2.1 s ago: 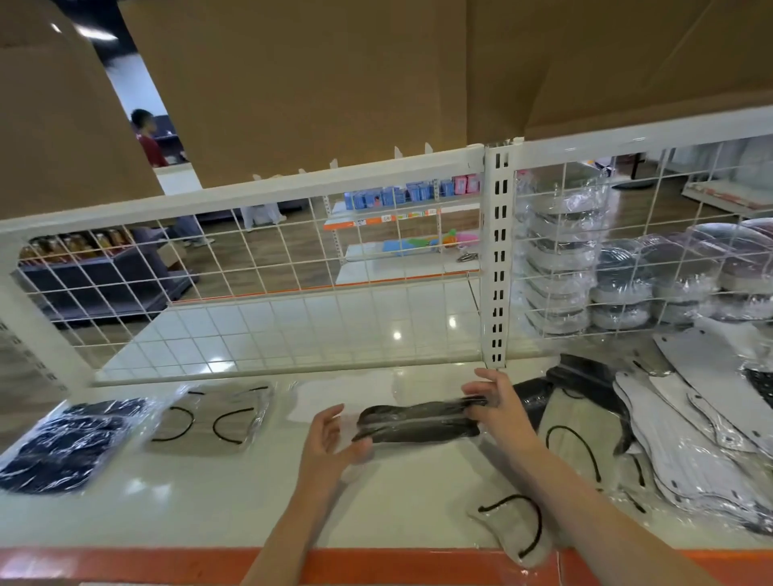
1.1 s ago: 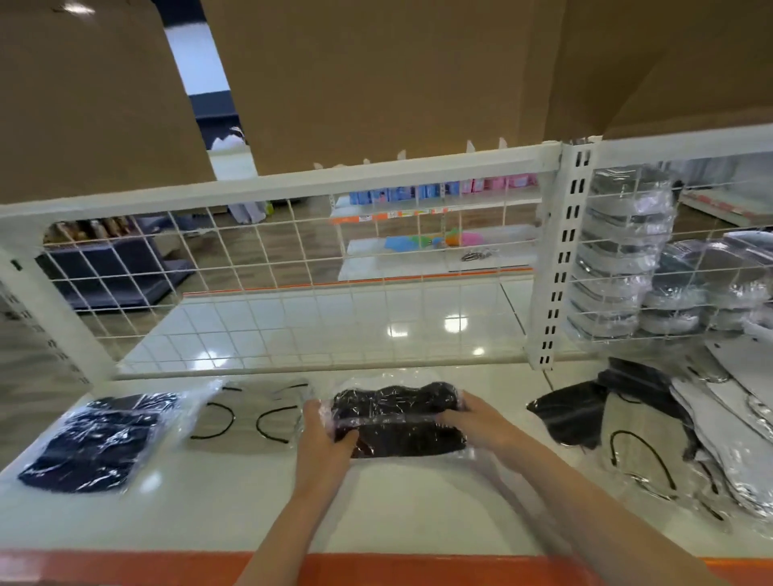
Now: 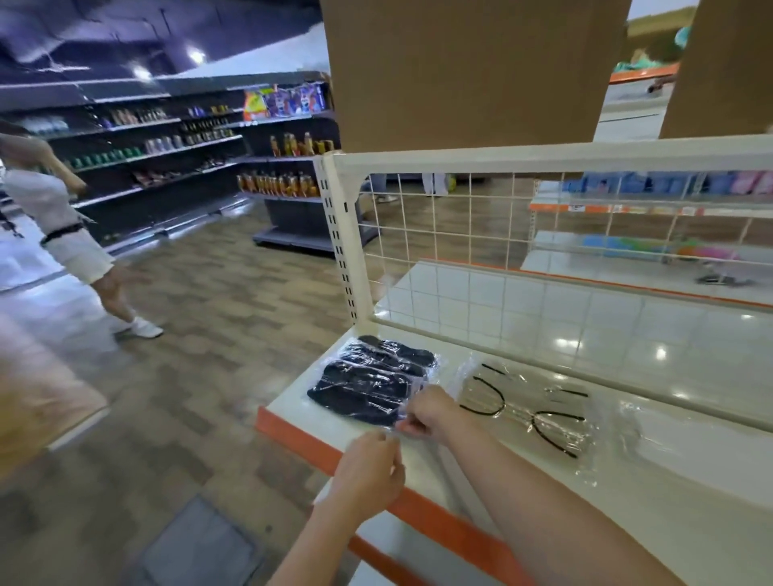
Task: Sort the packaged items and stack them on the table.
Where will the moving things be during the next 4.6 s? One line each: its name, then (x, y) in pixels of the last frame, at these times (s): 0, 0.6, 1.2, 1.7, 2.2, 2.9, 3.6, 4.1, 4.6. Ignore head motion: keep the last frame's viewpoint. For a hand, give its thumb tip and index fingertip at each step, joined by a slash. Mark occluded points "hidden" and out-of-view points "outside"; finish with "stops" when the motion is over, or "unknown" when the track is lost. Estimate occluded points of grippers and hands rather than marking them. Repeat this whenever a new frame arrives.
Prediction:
stack of packaged black masks: (360, 393) (388, 392) stops
left hand: (397, 453)/(397, 458) (533, 473)/(520, 465) outside outside outside outside outside outside outside
right hand: (406, 414)/(407, 406) (566, 418)/(557, 396) outside outside outside outside outside outside outside

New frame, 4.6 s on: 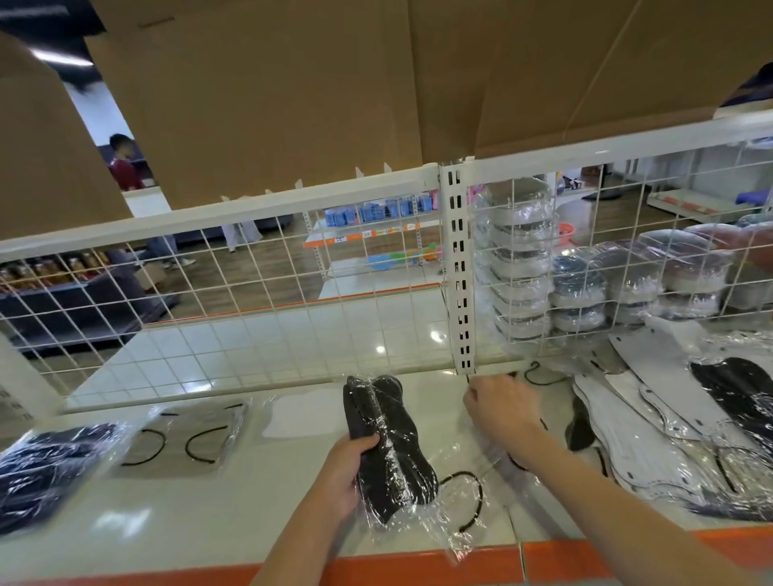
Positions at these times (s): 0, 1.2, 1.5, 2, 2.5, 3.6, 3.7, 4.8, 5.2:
bunch of packaged black masks: (388, 448) (380, 406) (353, 408) (365, 431) (350, 430) outside outside hidden hidden
packaged beige masks with black loops: (459, 498) (459, 498) (459, 498) (459, 498) (459, 498) (459, 498) (459, 498) (459, 498) (507, 501)
left hand: (382, 442)/(389, 437) (386, 407)/(386, 394) (359, 403)/(352, 393) (328, 452)/(294, 422) (326, 461)/(318, 443) outside outside (385, 463)/(389, 460) (513, 493)/(499, 454)
right hand: (473, 384)/(473, 395) (407, 412)/(400, 391) (385, 443)/(392, 408) (424, 419)/(422, 419) (421, 427)/(415, 421) (20, 510)/(17, 516) (20, 515)/(11, 522) (483, 440)/(486, 418) (581, 430)/(582, 417)

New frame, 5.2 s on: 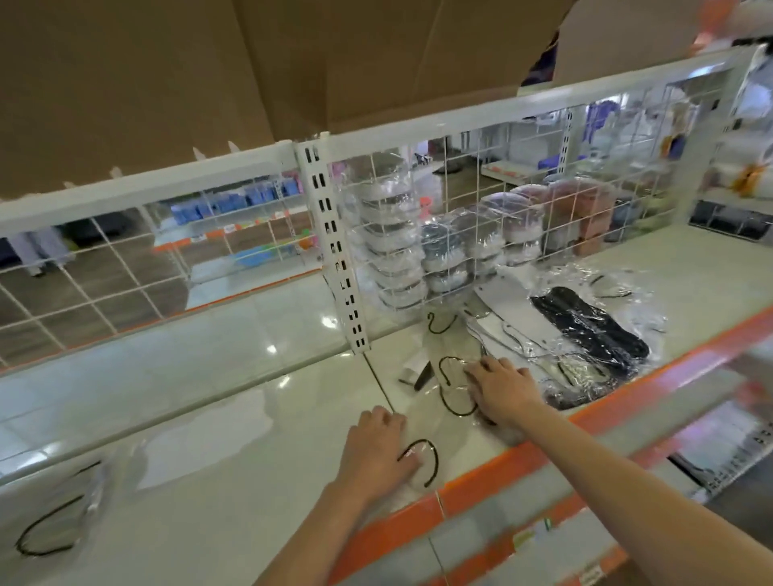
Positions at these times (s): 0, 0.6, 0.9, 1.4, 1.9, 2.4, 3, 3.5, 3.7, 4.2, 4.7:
packaged beige masks with black loops: (420, 457) (392, 431) (374, 414) (380, 420) (397, 419) (386, 418) (377, 422) (368, 425) (365, 423) (363, 422) (363, 393)
packaged white mask: hidden hidden hidden hidden hidden (476, 346) (485, 360) (480, 354) (502, 360) (495, 366) (495, 366)
bunch of packaged black masks: hidden hidden hidden (457, 355) (431, 366) (414, 376) stops
left hand: (424, 448)/(406, 417) (364, 442)/(358, 433) (362, 442)/(370, 420) (376, 415)/(386, 415) (395, 416)/(388, 412) (384, 415)/(378, 414) (375, 412)/(354, 414) (367, 415)/(342, 412) (362, 414)/(347, 415) (360, 414)/(373, 415) (360, 376)/(357, 366)
right hand: (467, 374)/(465, 363) (429, 401)/(435, 364) (431, 369)/(425, 367) (430, 383)/(423, 378) (439, 381)/(432, 371) (459, 350)/(468, 353) (437, 351)/(435, 344) (454, 341)/(461, 320) (427, 350)/(427, 335) (415, 366)/(413, 362) (337, 343)/(335, 349)

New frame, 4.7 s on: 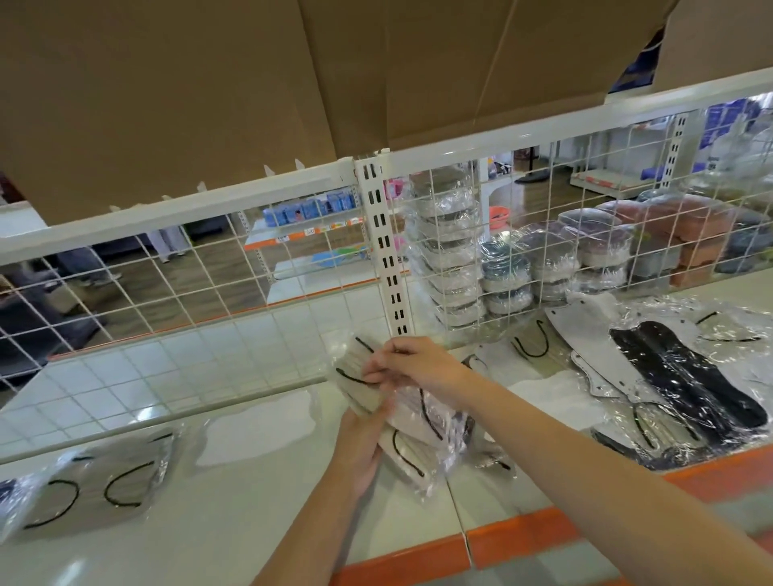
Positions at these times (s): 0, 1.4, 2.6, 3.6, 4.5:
packaged beige masks with black loops: (396, 413) (317, 431) (190, 495) (126, 489) (126, 489)
packaged white mask: (553, 405) (553, 405) (553, 405) (553, 405) (519, 401)
left hand: (396, 395)/(396, 384) (226, 466)/(196, 448) (67, 514)/(57, 477) (160, 541)/(162, 535) (443, 427)/(446, 427)
right hand: (376, 360)/(372, 365) (356, 414)/(349, 397) (184, 500)/(187, 501) (221, 470)/(227, 445) (526, 425)/(525, 395)

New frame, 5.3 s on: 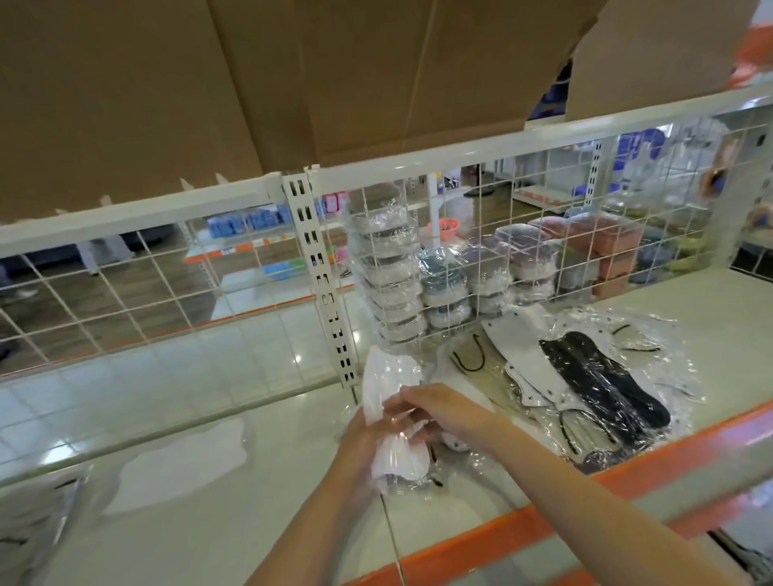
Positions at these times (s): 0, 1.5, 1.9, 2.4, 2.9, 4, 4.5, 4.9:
packaged white mask: (394, 417) (355, 434) (367, 447) (384, 432) stops
bunch of packaged black masks: (402, 415) (402, 415) (404, 412) (361, 408) (353, 440) (335, 462) (342, 460) (349, 441)
packaged black mask: hidden hidden hidden (398, 412) (398, 412) (398, 430) (416, 418) (456, 342)
left hand: (413, 422)/(412, 411) (355, 426)/(328, 398) (371, 423)/(370, 411) (359, 407)/(366, 400) (339, 430)/(351, 426) (319, 463)/(331, 448) (329, 460)/(343, 447) (338, 438)/(351, 425)
right hand: (400, 393)/(386, 410) (440, 421)/(440, 401) (422, 404)/(426, 414) (441, 412)/(446, 401) (432, 403)/(432, 393) (425, 408)/(420, 409) (458, 398)/(448, 368) (494, 325)/(487, 334)

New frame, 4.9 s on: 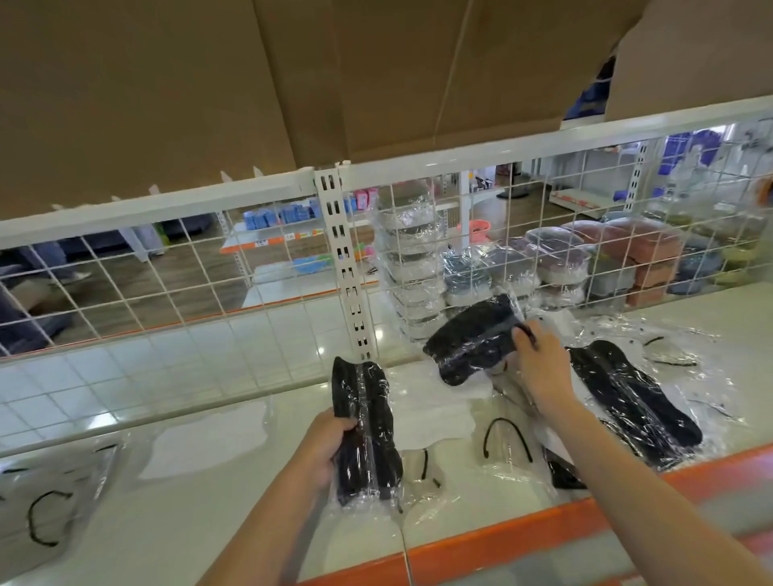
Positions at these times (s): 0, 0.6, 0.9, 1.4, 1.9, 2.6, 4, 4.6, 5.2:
bunch of packaged black masks: (365, 431) (482, 441) (498, 435) (459, 415) (316, 392) (169, 435) (139, 480) outside outside
packaged black mask: (473, 340) (528, 451) hidden hidden hidden hidden hidden hidden hidden
packaged black mask: (635, 399) (635, 399) (628, 390) (474, 406) hidden hidden hidden hidden hidden
left hand: (354, 427)/(367, 416) (476, 430)/(472, 416) (482, 415)/(486, 415) (449, 370)/(468, 394) (317, 406)/(310, 397) (163, 445)/(165, 428) (84, 497)/(52, 466) outside outside
right hand: (516, 328)/(509, 335) (509, 380)/(526, 351) (599, 425)/(613, 395) (473, 406)/(472, 423) (325, 418)/(327, 386) (213, 460)/(212, 435) (182, 478)/(188, 459) outside outside

